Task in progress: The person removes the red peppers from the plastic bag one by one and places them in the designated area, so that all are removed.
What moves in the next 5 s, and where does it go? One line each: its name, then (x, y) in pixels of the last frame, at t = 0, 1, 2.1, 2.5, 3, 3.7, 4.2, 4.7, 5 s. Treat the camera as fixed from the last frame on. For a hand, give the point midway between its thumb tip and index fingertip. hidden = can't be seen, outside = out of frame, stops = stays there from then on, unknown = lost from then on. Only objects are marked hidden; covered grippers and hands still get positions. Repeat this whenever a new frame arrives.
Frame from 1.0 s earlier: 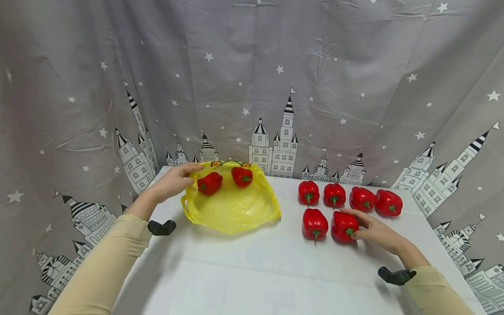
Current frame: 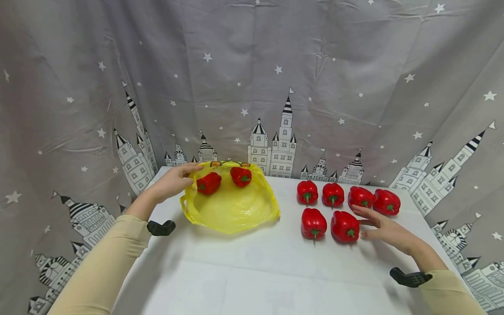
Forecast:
red bell pepper: (209, 184) (209, 184) (209, 184) (209, 184) (207, 185) (203, 189) (204, 194) (221, 197) (229, 202)
right hand: (346, 220) (284, 201) (212, 191) (205, 185) (196, 185) (191, 187) (193, 190) (210, 195) (218, 199)

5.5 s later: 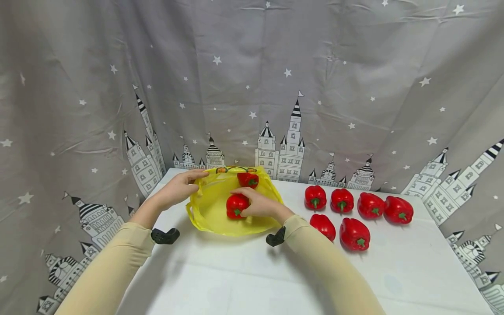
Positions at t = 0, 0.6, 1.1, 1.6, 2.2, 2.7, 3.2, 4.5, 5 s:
red bell pepper: (238, 207) (236, 207) (249, 208) (278, 205) (324, 206) (357, 211) (384, 218) (386, 235) (386, 235)
left hand: (195, 180) (196, 180) (199, 176) (203, 173) (209, 168) stops
right hand: (227, 203) (226, 204) (238, 205) (267, 202) (313, 203) (346, 207) (373, 213) (374, 231) (376, 230)

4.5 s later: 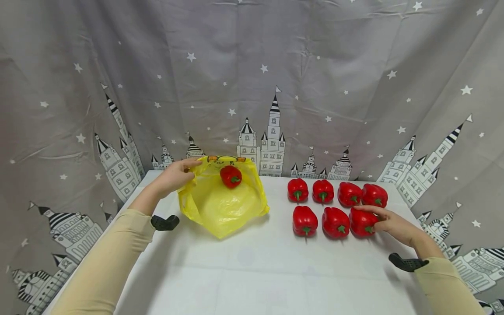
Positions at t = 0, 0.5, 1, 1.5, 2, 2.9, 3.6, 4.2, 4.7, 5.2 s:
right hand: (352, 219) (354, 218) (365, 210) (338, 199) (274, 192) (222, 183) (220, 178) (223, 181) stops

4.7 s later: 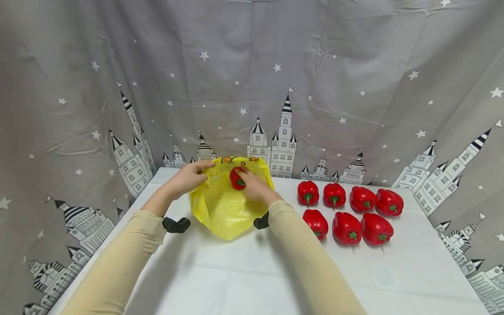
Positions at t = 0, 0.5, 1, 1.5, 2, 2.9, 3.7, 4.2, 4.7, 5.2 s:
red bell pepper: (239, 179) (238, 181) (237, 190) (233, 201) (234, 199) (235, 195) (282, 190) (325, 197) (373, 197) (403, 207)
right hand: (232, 179) (233, 180) (233, 188) (225, 198) (223, 193) (224, 190) (270, 187) (312, 193) (358, 192) (390, 202)

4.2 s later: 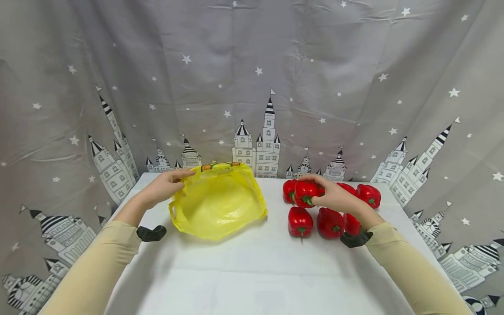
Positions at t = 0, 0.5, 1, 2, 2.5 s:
red bell pepper: (308, 193) (353, 191) (380, 199) (384, 220) (386, 222)
right hand: (296, 191) (339, 188) (369, 195) (374, 216) (378, 219)

